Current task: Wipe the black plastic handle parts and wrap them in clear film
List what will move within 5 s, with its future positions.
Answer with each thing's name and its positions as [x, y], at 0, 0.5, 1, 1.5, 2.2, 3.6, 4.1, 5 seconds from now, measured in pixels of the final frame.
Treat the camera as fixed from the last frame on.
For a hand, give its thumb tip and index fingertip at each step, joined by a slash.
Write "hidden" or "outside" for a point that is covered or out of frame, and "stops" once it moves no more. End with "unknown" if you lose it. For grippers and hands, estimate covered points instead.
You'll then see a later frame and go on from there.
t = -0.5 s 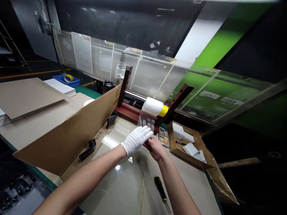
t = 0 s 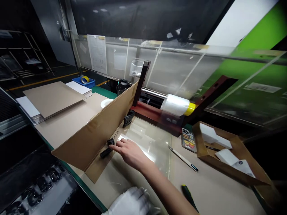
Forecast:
black plastic handle: [108, 150] [150, 188] [155, 172] [156, 169] [156, 172] [157, 194] [157, 189] [157, 189]
black plastic handle: hidden hidden hidden hidden [155, 156] [155, 196] [154, 189] [154, 189]
white utility knife: [184, 159] [184, 159] [184, 159] [184, 159] [184, 159] [184, 159] [192, 161] [191, 165]
left hand: [148, 209]/[152, 204] [147, 207]/[153, 203] [152, 207]/[154, 203] [150, 160]/[151, 151] [142, 195]/[148, 185] [157, 203]/[162, 175] [155, 150]/[157, 140] [156, 139]/[156, 137]
right hand: [121, 150]/[114, 150] [146, 193]/[151, 194] [152, 202]/[153, 190] [162, 153]/[167, 153] [151, 155]/[153, 155] [165, 205]/[165, 183] [192, 164]/[192, 167] [163, 149]/[162, 147]

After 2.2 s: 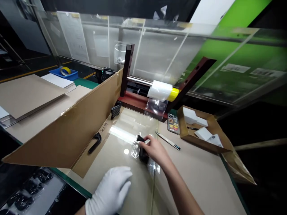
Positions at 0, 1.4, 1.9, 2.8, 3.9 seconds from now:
black plastic handle: [143, 156] [144, 175] [144, 171] [144, 171] [136, 161]
black plastic handle: [141, 142] [142, 177] [140, 172] [140, 172] [134, 161]
white utility knife: [168, 141] [168, 141] [175, 141] [174, 145] [174, 145]
left hand: [130, 180]/[135, 170] [144, 183]/[149, 158] [142, 136]/[144, 127] [144, 126]/[143, 125] [139, 168]/[148, 161]
right hand: [138, 142]/[141, 141] [152, 183]/[151, 164] [175, 144]/[175, 147] [150, 135]/[149, 133] unknown

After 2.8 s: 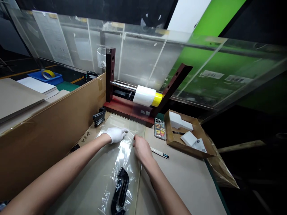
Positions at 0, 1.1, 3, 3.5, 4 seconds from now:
black plastic handle: [122, 191] [121, 172] outside hidden hidden
black plastic handle: [117, 193] [118, 172] outside hidden hidden
left hand: [127, 134]/[128, 132] [123, 182]/[133, 172] outside unknown

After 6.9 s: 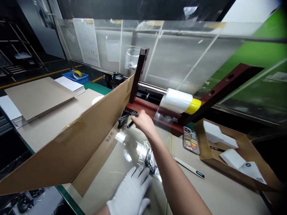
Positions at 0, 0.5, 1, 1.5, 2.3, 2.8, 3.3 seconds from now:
black plastic handle: [150, 160] [153, 168] [156, 175] [152, 198] [152, 198] [152, 198] [151, 195]
black plastic handle: [132, 121] [158, 152] [154, 172] [146, 200] [146, 200] [146, 200] [145, 195]
white utility knife: [188, 167] [188, 167] [188, 167] [191, 169] [203, 172] stops
right hand: [135, 119]/[139, 118] [156, 147]/[158, 147] [158, 195]/[158, 173] [196, 172]/[197, 172] [175, 150]/[172, 147] [175, 163]/[170, 163] outside

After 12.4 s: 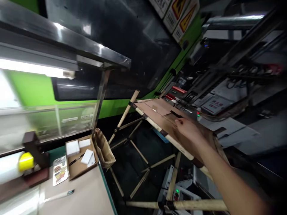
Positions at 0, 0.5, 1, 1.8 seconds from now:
black plastic handle: [177, 115] [144, 163] outside outside

